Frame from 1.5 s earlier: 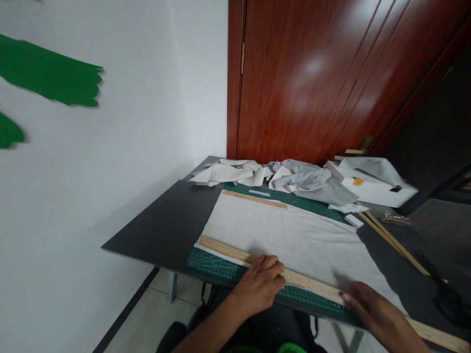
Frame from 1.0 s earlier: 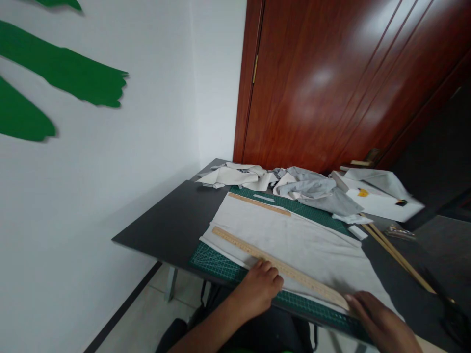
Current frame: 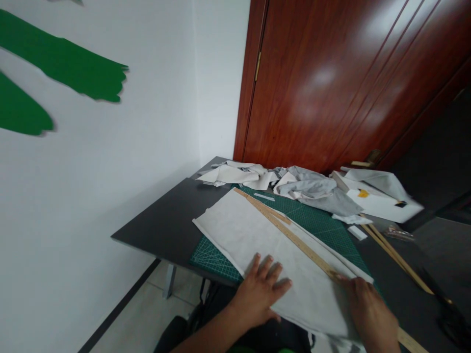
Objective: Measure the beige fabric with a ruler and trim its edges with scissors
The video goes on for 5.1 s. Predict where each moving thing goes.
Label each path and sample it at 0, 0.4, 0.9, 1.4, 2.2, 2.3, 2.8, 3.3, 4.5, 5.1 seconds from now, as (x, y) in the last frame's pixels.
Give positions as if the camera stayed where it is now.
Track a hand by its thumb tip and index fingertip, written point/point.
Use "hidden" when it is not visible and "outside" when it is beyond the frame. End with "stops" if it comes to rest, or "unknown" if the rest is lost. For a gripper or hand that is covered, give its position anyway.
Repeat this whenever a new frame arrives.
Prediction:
beige fabric piece: (280, 263) (281, 263) (279, 278) (260, 283) (273, 297) (271, 296) (268, 310) (270, 302) (269, 312) (277, 314)
long wooden ruler: (317, 262) (314, 254) (323, 255) (297, 259) (259, 255) (274, 251) (281, 290) (282, 257) (290, 260) (286, 257)
short wooden ruler: (264, 207) (265, 207) (275, 208) (288, 207) stops
left hand: (285, 325)/(292, 284) (283, 315)/(293, 287) (256, 334)/(269, 317) (254, 296)/(249, 269) (272, 328)/(275, 278) (261, 288)/(257, 253) (245, 299)/(235, 274) (243, 251)/(243, 236) (215, 242)/(223, 235) (260, 268)/(260, 242)

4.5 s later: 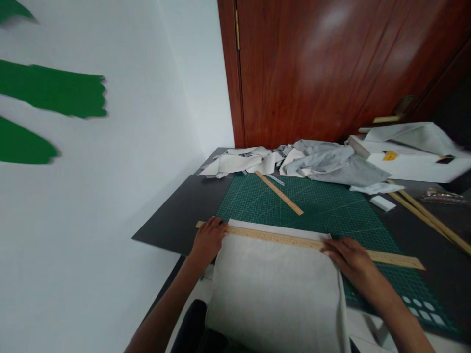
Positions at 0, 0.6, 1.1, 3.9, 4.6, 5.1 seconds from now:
beige fabric piece: (278, 292) (286, 292) (274, 288) (285, 277) stops
long wooden ruler: (298, 241) (294, 239) (294, 240) (316, 246) (318, 253) (314, 252)
left hand: (222, 232)/(229, 225) (267, 252)/(265, 227) (236, 237)/(233, 218) (291, 278)/(281, 239) (294, 283)/(277, 244) (297, 290)/(277, 244)
right hand: (327, 250)/(323, 243) (350, 246)/(344, 247) (324, 244)/(319, 245) unknown

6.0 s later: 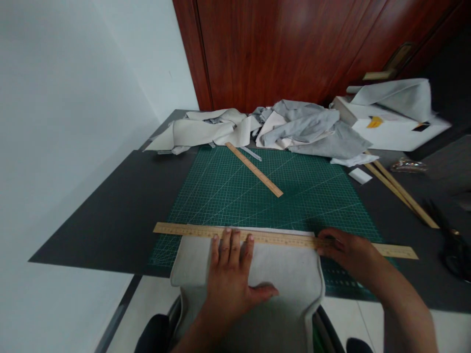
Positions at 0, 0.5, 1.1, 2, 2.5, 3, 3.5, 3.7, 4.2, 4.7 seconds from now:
long wooden ruler: (280, 239) (280, 239) (280, 240) (267, 243) (267, 244) (278, 244) (281, 244) (282, 243) (284, 243) (273, 245)
left hand: (278, 292)/(251, 237) (277, 298)/(254, 239) (265, 281)/(258, 241) (255, 257)/(255, 244) (256, 261)/(257, 244) (263, 276)/(258, 244) (261, 282)/(257, 243) (260, 282)/(257, 243) (260, 282)/(258, 243) (260, 274)/(259, 243)
right hand: (320, 247)/(317, 243) (322, 247)/(320, 243) (299, 236)/(295, 222) (278, 189)/(283, 197) (280, 188)/(283, 197) (282, 187)/(285, 195) (296, 196)/(301, 194) (295, 196)/(301, 194) (294, 196)/(301, 193) (295, 197)/(306, 198)

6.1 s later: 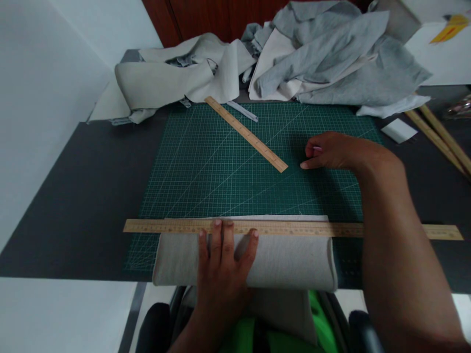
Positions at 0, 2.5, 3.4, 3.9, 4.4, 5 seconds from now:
long wooden ruler: (287, 228) (281, 224) (276, 226) stops
pink tailor's chalk: (317, 149) (177, 289) (174, 212) (181, 211) (204, 210) (224, 211)
left hand: (258, 270)/(255, 233) (253, 258)/(252, 232) (262, 269)/(250, 224) stops
right hand: (301, 168)/(308, 160) (165, 306)/(184, 282) (163, 219)/(162, 206) (171, 219)/(168, 206) (198, 218)/(193, 207) (217, 222)/(211, 210)

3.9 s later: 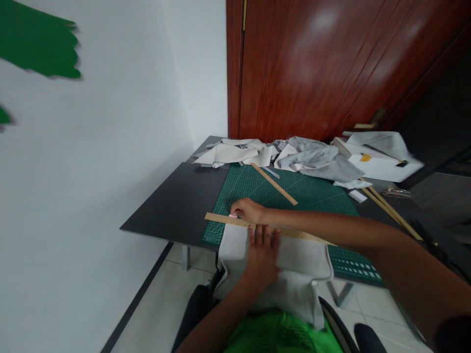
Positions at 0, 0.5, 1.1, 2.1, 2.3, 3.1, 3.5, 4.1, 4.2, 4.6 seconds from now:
long wooden ruler: (293, 233) (293, 233) (294, 232) (288, 229) (289, 229) (289, 230) (289, 230) (296, 233) (299, 235) (305, 237)
pink tailor's chalk: (233, 216) (247, 218) (261, 219) (297, 226) (305, 228) (330, 233) (324, 215) hidden hidden hidden
right hand: (228, 218)/(226, 212) (243, 221)/(240, 215) (256, 225)/(252, 218) (295, 232)/(290, 225) (304, 234)/(300, 228) (329, 238)/(329, 236) (322, 215)/(317, 213) (288, 232)/(289, 229) (295, 239)/(293, 234) (314, 240)/(309, 237)

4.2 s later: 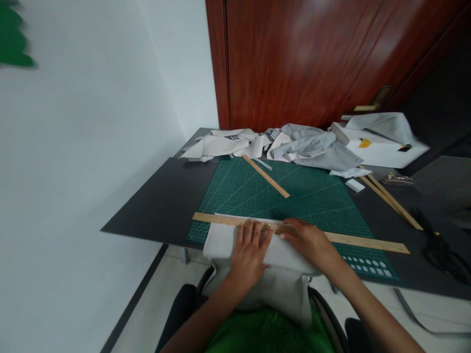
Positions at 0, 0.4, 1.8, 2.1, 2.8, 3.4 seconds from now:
long wooden ruler: (289, 230) (295, 232) (320, 239) (321, 240) (318, 236) (313, 233)
right hand: (284, 235)/(282, 229) (304, 236)/(300, 232) unknown

